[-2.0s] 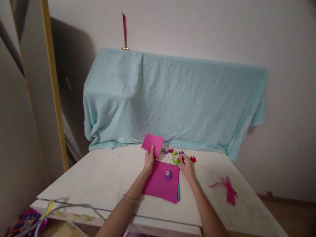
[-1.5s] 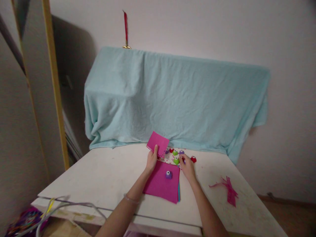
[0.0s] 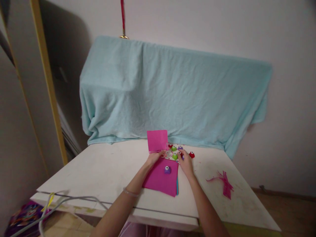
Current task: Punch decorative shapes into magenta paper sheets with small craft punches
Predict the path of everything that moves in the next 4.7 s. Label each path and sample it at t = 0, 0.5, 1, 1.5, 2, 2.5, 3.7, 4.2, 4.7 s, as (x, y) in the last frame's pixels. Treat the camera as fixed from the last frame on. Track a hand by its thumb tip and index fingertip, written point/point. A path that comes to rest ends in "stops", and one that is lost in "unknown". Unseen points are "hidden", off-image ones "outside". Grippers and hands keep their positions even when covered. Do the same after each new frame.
small magenta paper sheet with punched edge: (157, 141) (155, 139) (150, 138) (146, 137) (150, 138) (155, 138) (158, 140) stops
small purple craft punch: (182, 156) (184, 157) (184, 159) (184, 159) (184, 159) (184, 159) (177, 147) (173, 148) (170, 149)
right hand: (180, 154)/(178, 151) (181, 153)/(179, 151) (196, 154)/(193, 153) (203, 157)/(198, 155) (205, 159)/(200, 157) (189, 157)/(191, 154) (177, 148)/(178, 144) (174, 149)/(175, 146) (170, 151)/(171, 147)

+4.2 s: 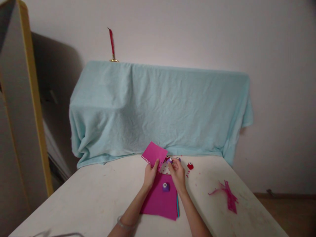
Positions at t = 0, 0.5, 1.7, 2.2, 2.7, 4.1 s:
small magenta paper sheet with punched edge: (155, 154) (156, 154) (156, 155) (156, 155) (157, 155) (162, 157)
small purple craft punch: (170, 161) (167, 162) (167, 162) (168, 162) (167, 162) (165, 166)
left hand: (159, 160)/(160, 167) (159, 160)/(159, 167) (161, 162)/(161, 169) (161, 162)/(162, 170) (162, 163)/(163, 170) (163, 163)/(163, 160)

